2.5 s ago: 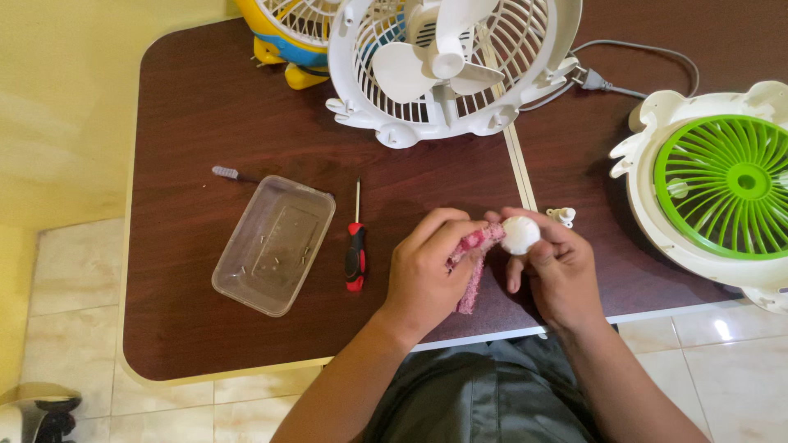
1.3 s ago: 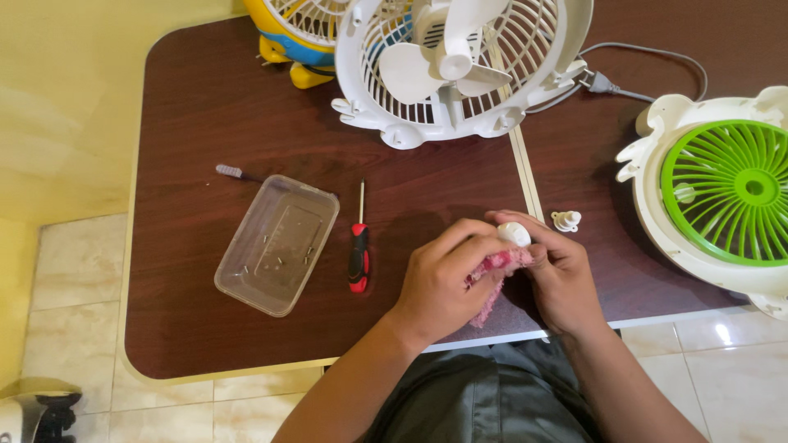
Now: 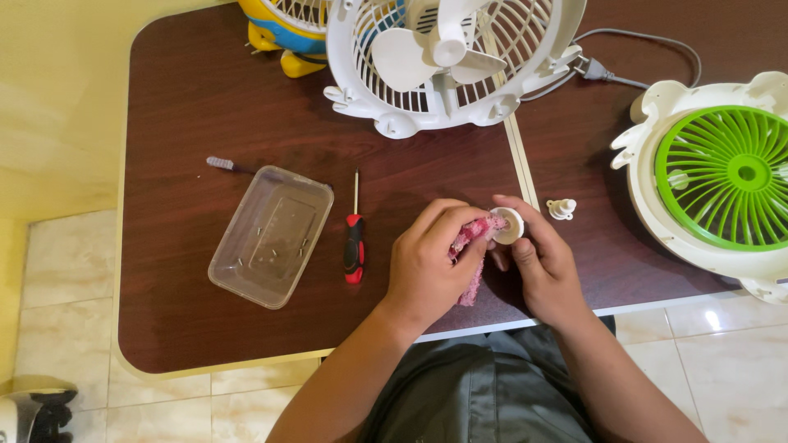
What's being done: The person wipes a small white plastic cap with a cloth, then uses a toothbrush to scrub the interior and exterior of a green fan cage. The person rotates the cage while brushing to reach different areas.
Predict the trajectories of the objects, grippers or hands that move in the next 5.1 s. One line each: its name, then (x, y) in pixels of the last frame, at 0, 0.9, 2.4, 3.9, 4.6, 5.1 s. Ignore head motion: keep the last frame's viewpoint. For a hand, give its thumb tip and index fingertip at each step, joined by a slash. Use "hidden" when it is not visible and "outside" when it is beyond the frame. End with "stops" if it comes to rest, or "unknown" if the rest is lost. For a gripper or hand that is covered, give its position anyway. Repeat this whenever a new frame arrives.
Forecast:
small round white plastic cap: (506, 225) (505, 232) (489, 235) (485, 177) (457, 152) (459, 156)
pink striped cloth: (473, 250) (473, 259) (455, 259) (441, 248) stops
small white plastic knob: (561, 209) (561, 209) (561, 209) (531, 185) (487, 139) (489, 147)
left hand: (488, 236)/(484, 216) (488, 245)/(485, 222) (470, 230)/(460, 216) (486, 202)/(473, 176) (468, 172)/(443, 155) (452, 194)/(423, 171)
right hand: (512, 240)/(497, 203) (491, 254)/(490, 213) (487, 254)/(496, 217) (533, 195)/(537, 177) (492, 146)/(492, 122) (502, 173)/(507, 136)

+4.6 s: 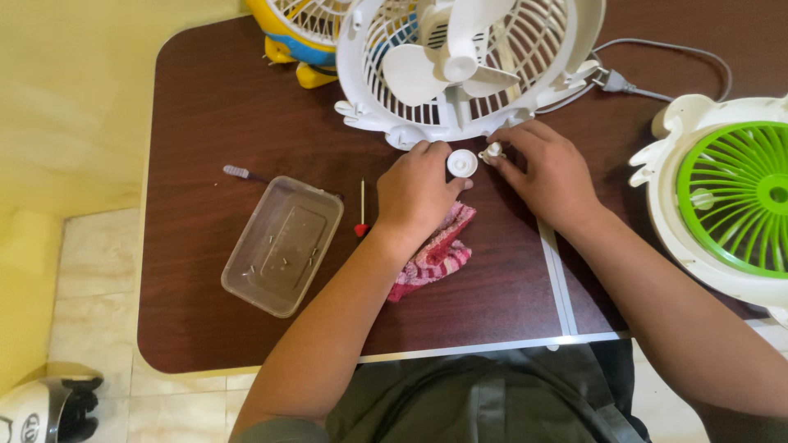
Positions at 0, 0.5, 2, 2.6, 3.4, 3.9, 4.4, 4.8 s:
small round white plastic cap: (462, 164) (496, 159) stops
pink striped cloth: (437, 253) (437, 253) (270, 226) (215, 251) (230, 255) stops
small white plastic knob: (491, 153) (529, 151) stops
clear plastic container with screws: (283, 246) (283, 246) (309, 235) (281, 255) (284, 259) (284, 251) (301, 228) (301, 228)
purple toothbrush: (276, 183) (276, 183) (276, 183) (276, 183) (289, 190) (315, 220) (353, 230) (466, 207)
left hand: (470, 185)/(446, 167) (449, 208)/(423, 183) (244, 272)/(199, 239) (189, 274)/(155, 249) (292, 331)/(268, 299) (297, 316)/(280, 297) (342, 308)/(336, 296) (484, 265)/(483, 229)
right hand: (493, 161)/(494, 138) (501, 188)/(507, 152) (342, 263)/(318, 232) (305, 256)/(289, 233) (324, 204)/(335, 198) (344, 244)/(348, 221) (394, 263)/(393, 243) (517, 273)/(517, 248)

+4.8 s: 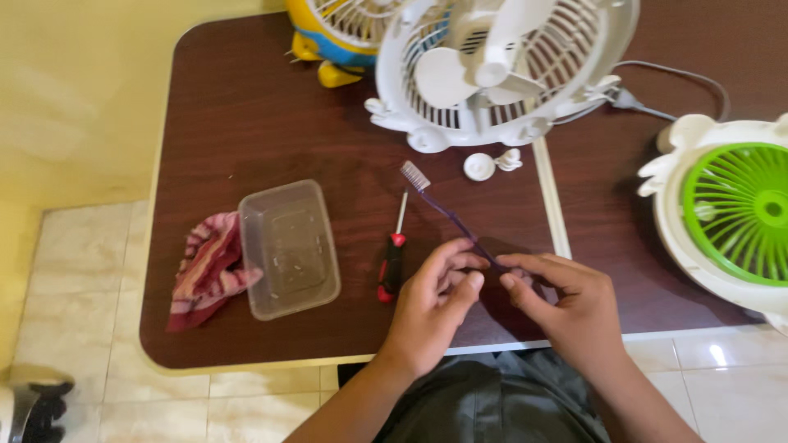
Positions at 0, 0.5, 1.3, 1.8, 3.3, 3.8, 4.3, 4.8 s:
purple toothbrush: (458, 223) (627, 213) (652, 207) (646, 203) (413, 211) (370, 219) stops
green fan cage: (761, 213) (761, 213) (761, 213) (767, 198) (500, 236) (466, 245) (470, 262) (471, 266)
left hand: (478, 277)/(473, 243) (612, 239)/(611, 244) (622, 239)/(614, 243) (613, 236)/(610, 241) (424, 237)/(430, 227) (390, 243)/(398, 232) (396, 254)/(402, 239) (396, 258)/(404, 242)
right hand: (508, 284)/(506, 260) (640, 280)/(641, 261) outside outside (558, 257)/(561, 235) (592, 223)/(655, 121) (563, 203)/(615, 110) (601, 161)/(652, 74)

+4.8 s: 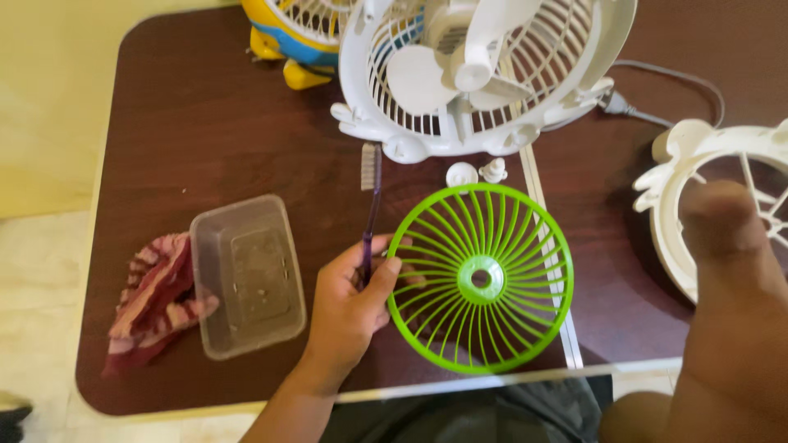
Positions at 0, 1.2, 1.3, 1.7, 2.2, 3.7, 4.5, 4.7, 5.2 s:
purple toothbrush: (371, 225) (379, 249) (374, 234) (368, 226) (364, 220) (438, 291) (438, 299) (428, 298) (426, 294)
green fan cage: (480, 278) (505, 298) (498, 286) (480, 279) (473, 268) (551, 246) (554, 249) (574, 242) (570, 238)
left hand: (394, 264)/(404, 245) (407, 284)/(414, 262) (402, 272)/(412, 250) (393, 261)/(405, 242) (389, 255)/(400, 234) (413, 311)/(427, 292) (420, 309)/(412, 295) (409, 307)/(401, 292) (409, 303)/(401, 289)
right hand: (682, 178)/(769, 58) outside outside (767, 141)/outside (735, 264)/outside (629, 284)/(649, 222) (635, 288)/(653, 220) (655, 282)/(675, 214) (650, 279)/(671, 214)

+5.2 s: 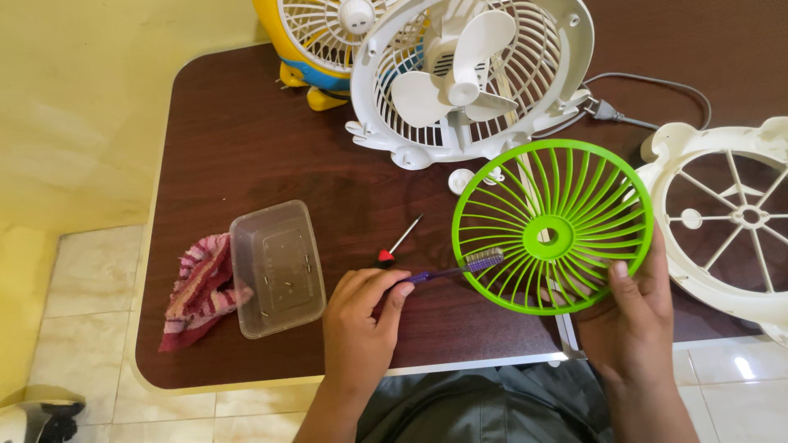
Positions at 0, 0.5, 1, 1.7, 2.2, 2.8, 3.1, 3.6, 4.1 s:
purple toothbrush: (425, 277) (426, 275) (424, 272) (435, 269) (443, 273) (441, 282) (450, 273) (453, 271) (443, 270)
green fan cage: (550, 230) (546, 230) (543, 230) (560, 232) (566, 237) (562, 238) (563, 237) (555, 236) (554, 234)
left hand: (410, 284)/(404, 273) (411, 285)/(405, 275) (408, 279)/(403, 270) (417, 277)/(409, 269) (428, 284)/(433, 267) (427, 285)/(420, 273) (436, 279)/(428, 267) (438, 277)/(431, 265) (429, 277)/(422, 265)
right hand: (615, 261)/(634, 206) (611, 262)/(630, 208) (606, 265)/(629, 209) (623, 270)/(654, 214) (631, 269)/(650, 218) (629, 276)/(643, 224) (625, 273)/(640, 226) (616, 273)/(631, 227) (614, 272)/(630, 227)

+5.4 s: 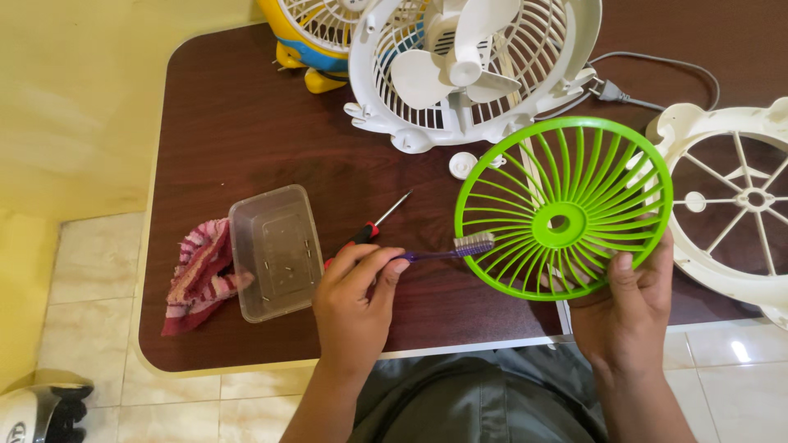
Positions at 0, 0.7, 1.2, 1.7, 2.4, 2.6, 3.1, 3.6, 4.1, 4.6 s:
purple toothbrush: (416, 257) (421, 256) (425, 256) (428, 257) (418, 255) (431, 252) (439, 248) stops
green fan cage: (561, 217) (557, 221) (563, 221) (567, 223) (553, 222) (550, 225) stops
left hand: (405, 261)/(396, 249) (412, 260)/(402, 249) (416, 260)/(406, 250) (418, 261)/(409, 250) (406, 257)/(397, 246) (419, 256)/(409, 246) (428, 254)/(419, 241) stops
right hand: (625, 255)/(642, 203) (625, 254)/(638, 205) (632, 253)/(648, 201) (636, 256)/(653, 205) (623, 251)/(634, 201) (620, 249)/(629, 197) (619, 251)/(629, 202) (621, 254)/(632, 202) (613, 252)/(622, 205) (616, 252)/(625, 203)

